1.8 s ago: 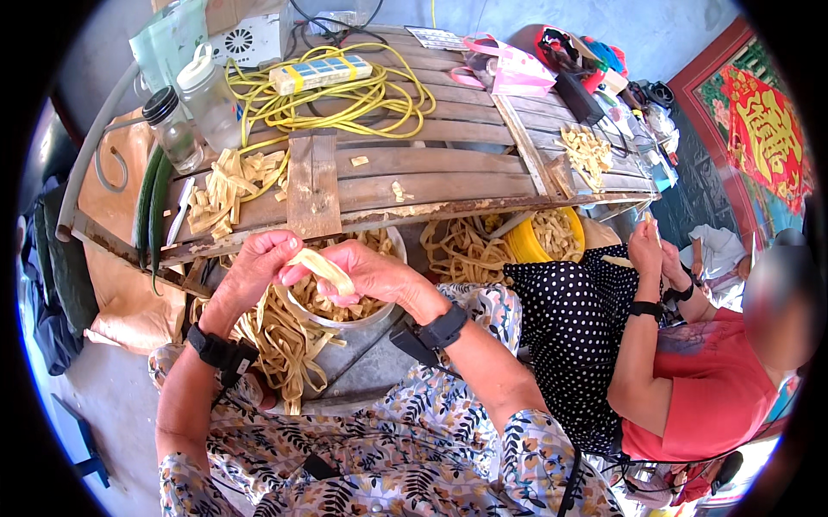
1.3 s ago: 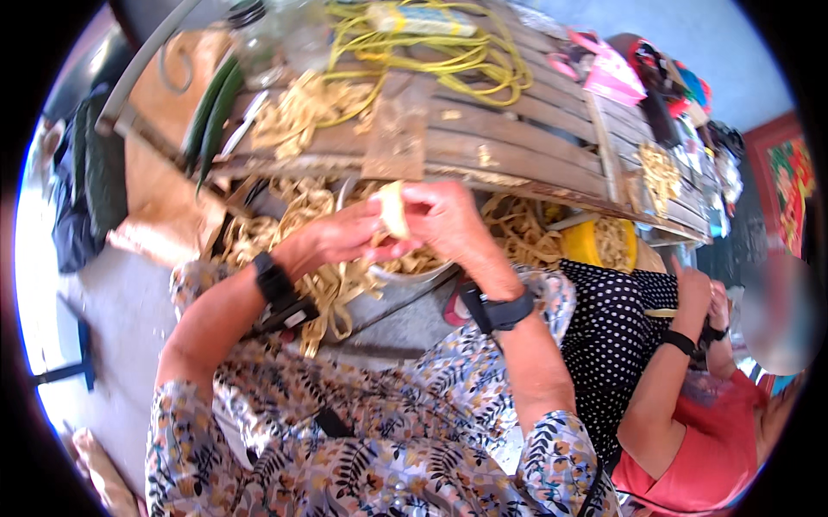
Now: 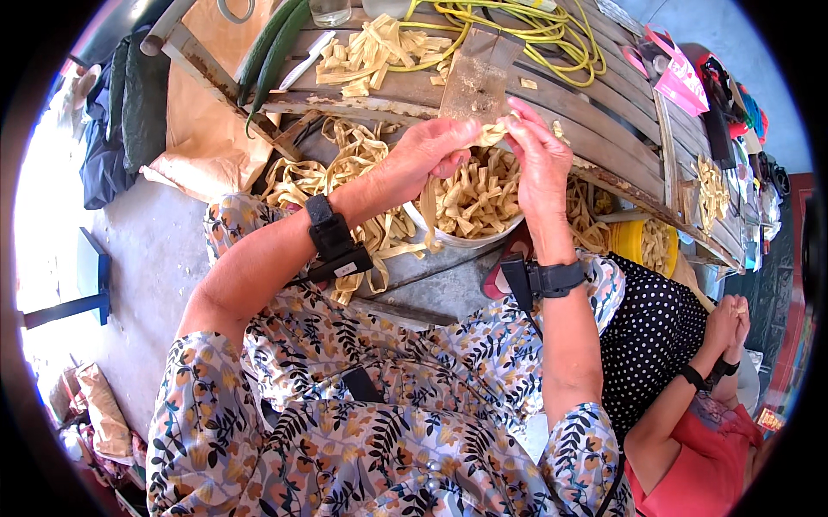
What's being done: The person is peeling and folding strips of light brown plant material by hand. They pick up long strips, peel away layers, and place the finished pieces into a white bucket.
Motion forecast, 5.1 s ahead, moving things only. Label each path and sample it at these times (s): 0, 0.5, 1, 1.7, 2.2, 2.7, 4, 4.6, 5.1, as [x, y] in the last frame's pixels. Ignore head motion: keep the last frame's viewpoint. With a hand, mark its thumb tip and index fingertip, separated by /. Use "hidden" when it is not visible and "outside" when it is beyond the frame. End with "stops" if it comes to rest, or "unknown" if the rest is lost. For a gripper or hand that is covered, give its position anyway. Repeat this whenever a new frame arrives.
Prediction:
long pale yellow strip: [486, 134] [483, 141] [482, 148] [479, 149] [473, 151] [473, 145] [467, 94] [487, 145] [479, 181]
left hand: [473, 130]/[476, 144] [462, 150]/[467, 168] [459, 149]/[462, 169] [464, 154]/[460, 175] [456, 151]/[458, 170] [451, 153]/[454, 161] [457, 98]/[467, 111] [465, 147]/[471, 149] [473, 163]/[459, 158]
right hand: [512, 121]/[510, 114] [505, 128]/[497, 122] [485, 144]/[482, 143] [509, 129]/[493, 139] [484, 150]/[479, 146] [496, 138]/[493, 139] [503, 141]/[505, 126] [523, 145]/[518, 124] [474, 179]/[467, 181]

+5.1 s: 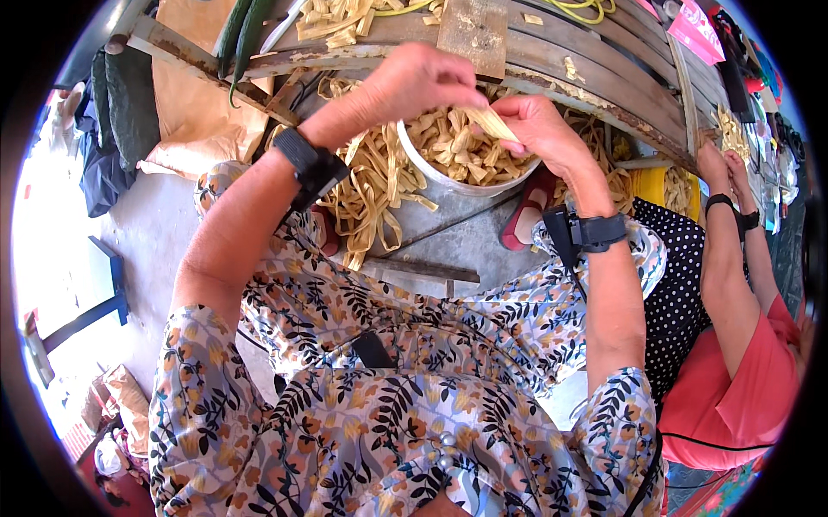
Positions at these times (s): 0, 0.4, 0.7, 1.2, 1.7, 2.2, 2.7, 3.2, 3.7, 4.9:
long pale yellow strip: [489, 121] [496, 97] [497, 92] [492, 101] [512, 78] [499, 86] [507, 88] [492, 92] [483, 73] [443, 7]
left hand: [481, 101]/[464, 98] [488, 100]/[509, 132] [492, 95]/[504, 108] [485, 88]/[476, 88] [484, 81]/[490, 96] [468, 87]/[464, 108] [477, 93]/[472, 113] [468, 91]/[460, 112] [459, 75]/[458, 97] [430, 10]/[430, 14]
right hand: [483, 119]/[476, 123] [483, 98]/[480, 75] [488, 91]/[488, 64] [480, 92]/[474, 101] [549, 67]/[542, 60] [535, 71]/[523, 65] [539, 66]/[527, 65] [499, 87]/[493, 82] [513, 65]/[500, 78] [525, 23]/[520, 25]

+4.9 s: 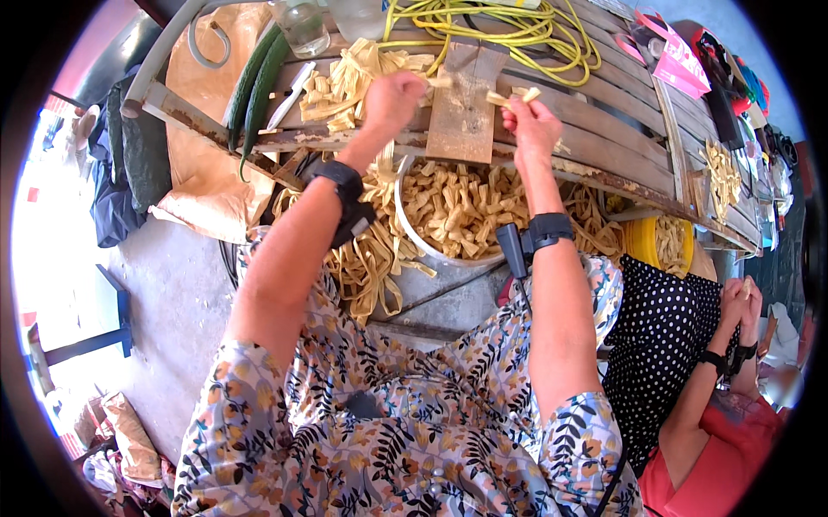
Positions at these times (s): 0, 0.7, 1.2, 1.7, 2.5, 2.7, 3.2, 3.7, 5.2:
long pale yellow strip: [435, 84] [471, 168] [485, 204] [464, 193] [471, 173] [468, 172] [484, 171] [467, 181] [435, 77]
left hand: [423, 88]/[423, 92] [458, 175]/[460, 170] [463, 201]/[472, 193] [469, 204]/[485, 215] [472, 178]/[462, 175] [464, 170]/[457, 166] [462, 182]/[469, 198] [454, 182]/[459, 200] [426, 80]/[424, 85]
right hand: [511, 97]/[506, 98] [497, 163]/[491, 159] [478, 189]/[473, 195] [478, 178]/[462, 164] [467, 181]/[467, 181] [465, 183]/[468, 182] [514, 149]/[514, 153] [478, 176]/[477, 170] [502, 100]/[501, 103]

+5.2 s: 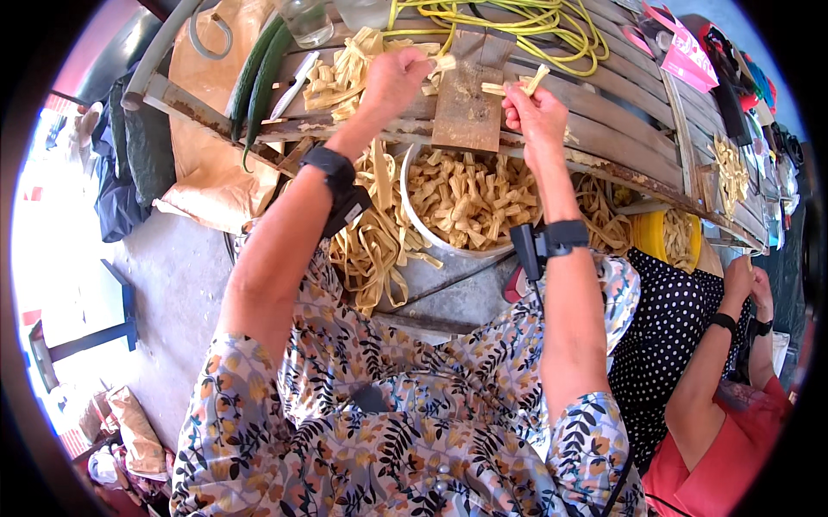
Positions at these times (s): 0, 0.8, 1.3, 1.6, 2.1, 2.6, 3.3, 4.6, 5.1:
long pale yellow strip: [440, 65] [490, 187] [488, 163] [477, 190] [477, 172] [472, 162] [483, 172] [492, 160] [463, 177]
left hand: [431, 68]/[429, 73] [481, 190]/[484, 182] [456, 159]/[467, 167] [468, 185]/[493, 202] [475, 156]/[473, 161] [469, 156]/[470, 162] [467, 172]/[468, 192] [496, 174]/[496, 182] [476, 162]/[486, 168]
right hand: [508, 88]/[507, 92] [486, 167]/[484, 178] [477, 189]/[451, 176] [463, 192]/[460, 168] [466, 173]/[471, 182] [477, 172]/[475, 165] [491, 159]/[483, 156] [504, 137]/[495, 141] [483, 156]/[482, 144]

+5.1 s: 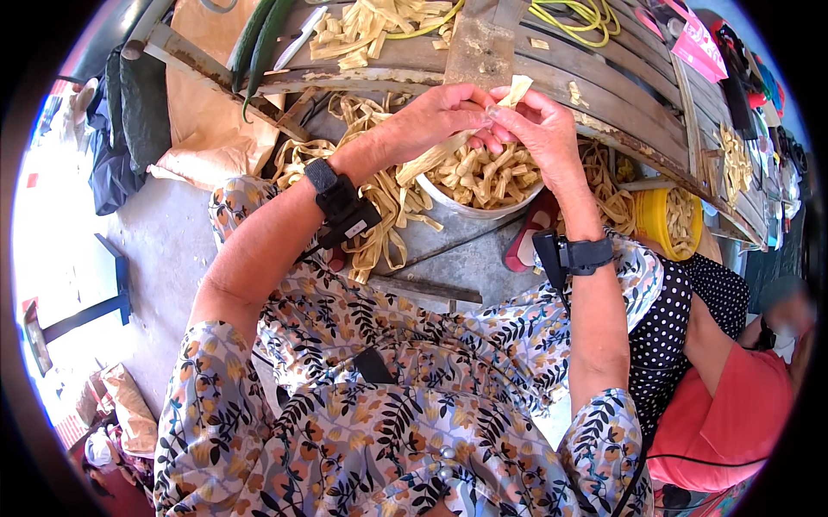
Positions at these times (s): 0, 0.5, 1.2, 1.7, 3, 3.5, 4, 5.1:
long pale yellow strip: [476, 129] [491, 122] [467, 130] [476, 128] [468, 135] [474, 135] [472, 137] [458, 141]
left hand: [491, 113]/[500, 121] [482, 123]/[483, 132] [476, 113]/[506, 122] [463, 105]/[478, 111] [458, 131]/[460, 117] [463, 138]/[472, 119] [462, 142]/[458, 136] [456, 128]/[451, 141]
right hand: [498, 107]/[496, 97] [506, 109]/[504, 102] [551, 106]/[570, 78] [476, 141]/[478, 128] [468, 133]/[465, 133] [492, 130]/[476, 129] [474, 139]/[462, 148] [475, 143]/[475, 138]

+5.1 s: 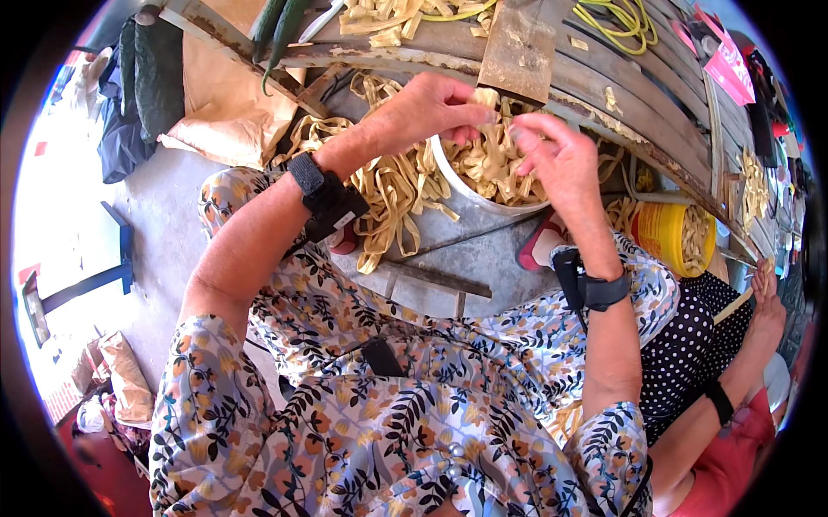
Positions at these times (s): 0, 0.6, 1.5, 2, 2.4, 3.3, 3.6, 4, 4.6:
long pale yellow strip: [492, 132] [515, 165] [510, 142] [490, 82] [499, 88] [539, 15] [537, 12] [500, 2] hidden
left hand: [492, 119]/[484, 130] [520, 113]/[513, 139] [519, 105]/[516, 121] [499, 83]/[495, 91] [496, 71]/[493, 81] [516, 2]/[516, 4] [513, 1]/[512, 2] outside/[505, 11] [474, 115]/[476, 120]
right hand: [510, 136]/[509, 131] [534, 100]/[530, 105] [518, 80]/[511, 84] [500, 110]/[496, 107] [512, 107]/[508, 105] [560, 24]/[560, 20] [557, 24]/[558, 18] [570, 38]/[563, 35] [546, 137]/[552, 121]

